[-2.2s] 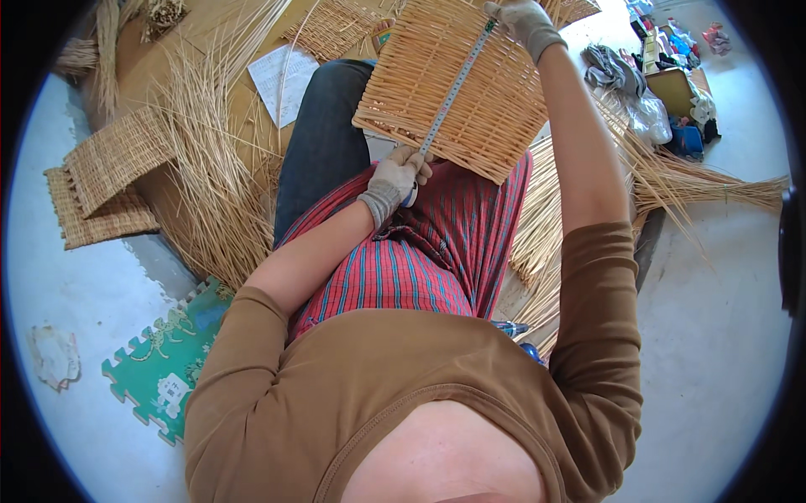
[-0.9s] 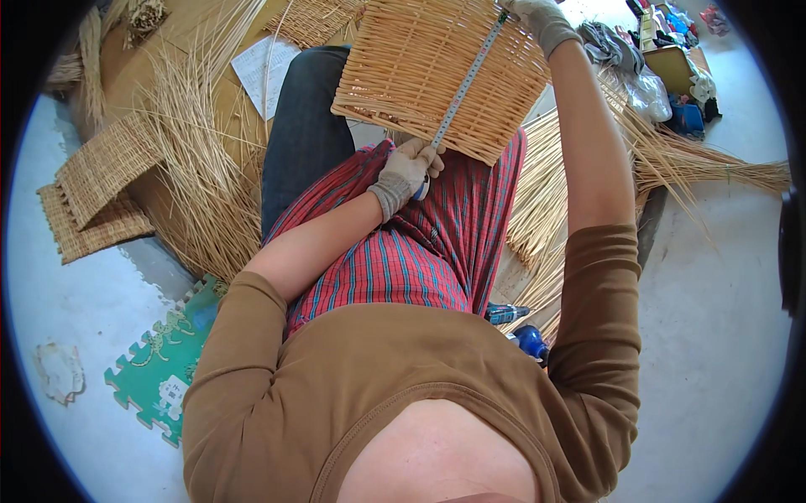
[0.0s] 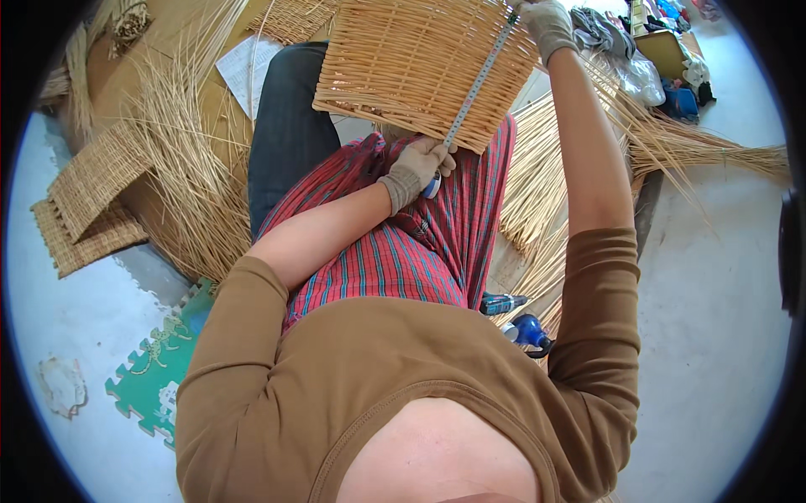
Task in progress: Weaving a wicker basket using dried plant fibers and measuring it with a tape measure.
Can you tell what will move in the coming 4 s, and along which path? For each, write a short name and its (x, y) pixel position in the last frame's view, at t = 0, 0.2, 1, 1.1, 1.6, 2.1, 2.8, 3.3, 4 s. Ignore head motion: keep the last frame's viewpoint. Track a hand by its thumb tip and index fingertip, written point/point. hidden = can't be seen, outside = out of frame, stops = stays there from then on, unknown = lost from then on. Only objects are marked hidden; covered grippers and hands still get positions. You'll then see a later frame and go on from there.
unfinished square wicker basket: (426, 65) (424, 67) (427, 54) (432, 50) (400, 49) outside (445, 41) (433, 37) (462, 0)
blue and white tape measure: (432, 185) (431, 184) (462, 182) (502, 168) (512, 168) outside (526, 12) (517, 8) outside
left hand: (444, 144)/(453, 151) (443, 144)/(451, 151) (483, 149)/(484, 149) (513, 109)/(516, 93) (514, 6)/outside outside outside outside outside
right hand: outside/(516, 1) outside (511, 147)/(488, 140) (535, 166)/(507, 156) (530, 165)/(510, 154) outside outside (536, 3)/(509, 0) outside

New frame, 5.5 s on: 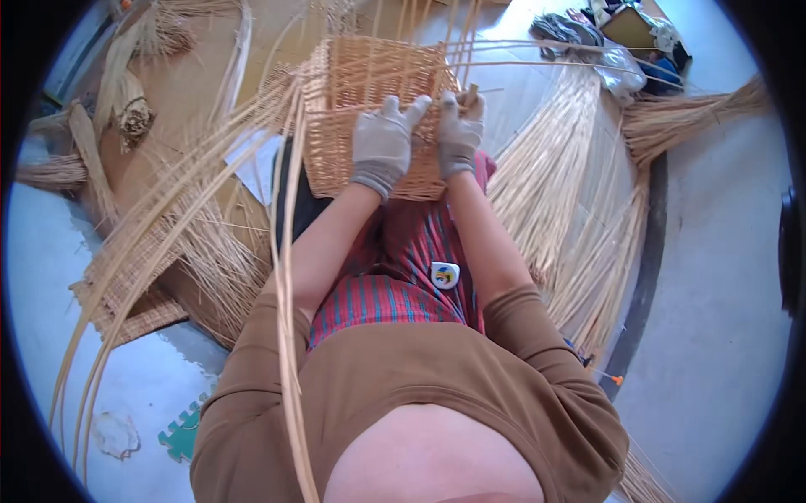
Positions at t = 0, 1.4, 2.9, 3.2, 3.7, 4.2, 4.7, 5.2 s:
left hand: (408, 135)/(420, 103) (253, 182)/(267, 161) (331, 128)/(301, 83) (330, 119)/(299, 85) (326, 125)/(313, 109) (312, 136)/(306, 125) (374, 132)/(351, 99) (376, 112)/(366, 109)
right hand: (446, 95)/(456, 100) (456, 98)/(430, 111) (368, 52)/(375, 12) (326, 26)/outside (374, 144)/(378, 103) (353, 160)/(364, 99) (330, 71)/(334, 76) (444, 114)/(445, 110)

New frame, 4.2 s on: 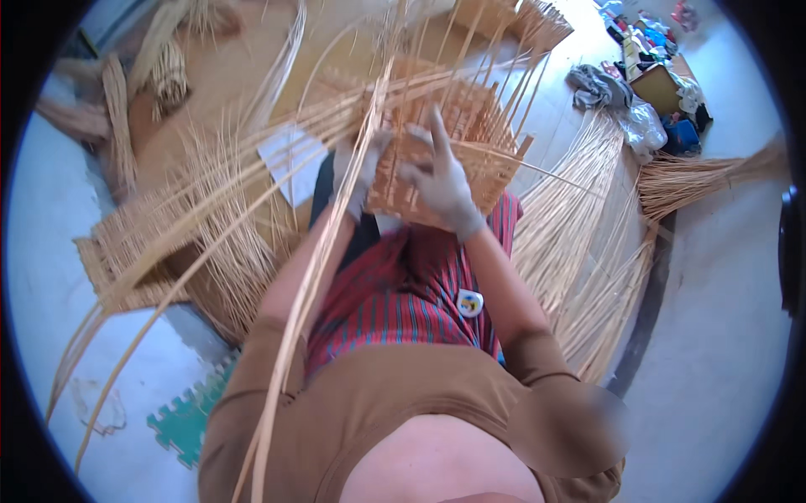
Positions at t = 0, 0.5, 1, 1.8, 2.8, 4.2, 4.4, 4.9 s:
left hand: (369, 139)/(363, 127) (431, 149)/(415, 113) (437, 131)/(427, 126) (437, 124)/(423, 126) (488, 136)/(478, 146) (385, 169)/(384, 150) (400, 132)/(408, 117) (424, 125)/(413, 128)
right hand: (407, 172)/(431, 116) (397, 80)/(398, 86) (503, 147)/(503, 144) (490, 86)/(505, 66) (527, 122)/(537, 113) (503, 132)/(510, 129) (487, 109)/(490, 102) (523, 149)/(518, 145)

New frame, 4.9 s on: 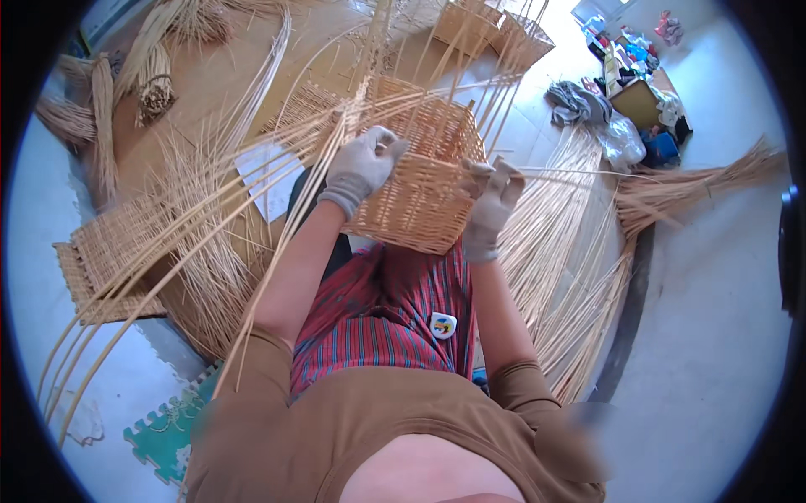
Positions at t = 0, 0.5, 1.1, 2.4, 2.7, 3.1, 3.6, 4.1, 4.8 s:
left hand: (401, 144)/(389, 147) (435, 150)/(426, 146) (468, 146)/(445, 149) (324, 200)/(324, 178) (304, 191)/(314, 175) (377, 164)/(355, 134) (369, 149)/(352, 133) (352, 166)/(350, 153) (428, 142)/(402, 124)
right hand: (500, 168)/(495, 164) (505, 171)/(517, 164) (530, 175)/(524, 169) (309, 316)/(321, 300) (484, 156)/(458, 158) (464, 164)/(463, 159) (393, 50)/(402, 16) (490, 180)/(490, 175) (515, 174)/(513, 166)

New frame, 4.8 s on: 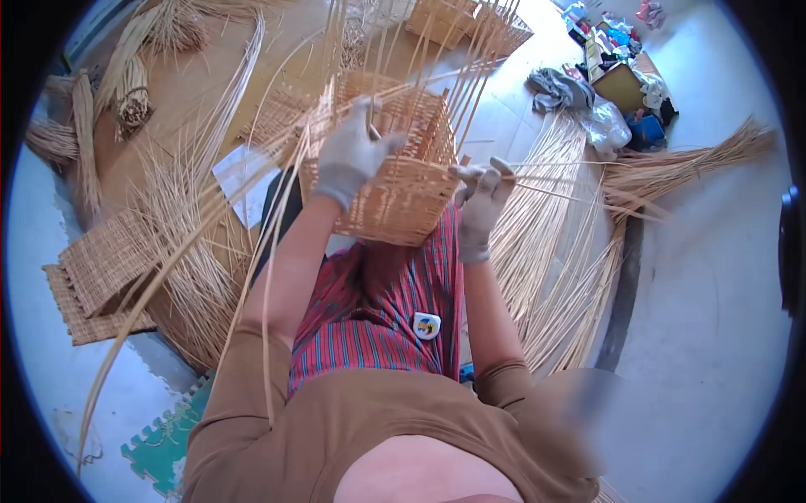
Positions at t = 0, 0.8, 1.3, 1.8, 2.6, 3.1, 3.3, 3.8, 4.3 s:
unfinished square wicker basket: (380, 160) (378, 160) (372, 159) (383, 160) (391, 161) (392, 158) (399, 159) (391, 162) (385, 157)
left hand: (399, 136)/(372, 119) (433, 158)/(423, 149) (447, 184)/(461, 145) (377, 134)/(385, 135) (314, 189)/(298, 159) (315, 185)/(303, 151) (318, 185)/(305, 151) (307, 181)/(300, 148) (310, 183)/(302, 155)
right hand: (493, 164)/(490, 155) (534, 110)/(541, 96) (522, 172)/(539, 154) (434, 164)/(456, 154) (347, 106)/(379, 100) (338, 89)/(400, 119) (346, 90)/(413, 105) (329, 55)/(341, 47) (325, 87)/(367, 52)

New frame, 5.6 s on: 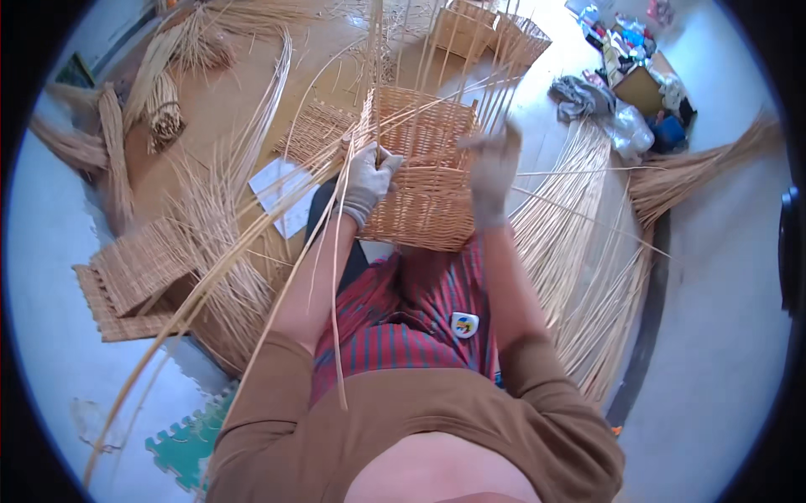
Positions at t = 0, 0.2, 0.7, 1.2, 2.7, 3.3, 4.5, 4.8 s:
left hand: (397, 154)/(391, 164) (406, 153)/(392, 155) (451, 157)/(443, 173) (414, 171)/(409, 165) (381, 169)/(359, 148) (369, 157)/(355, 143) (428, 133)/(403, 116) (466, 162)/(460, 165)
right hand: (476, 136)/(479, 122) (486, 183)/(481, 174) (498, 126)/(505, 106) (545, 196)/(533, 191) (467, 163)/(464, 156) (413, 73)/(440, 31) (512, 173)/(505, 168) (530, 155)/(537, 145)

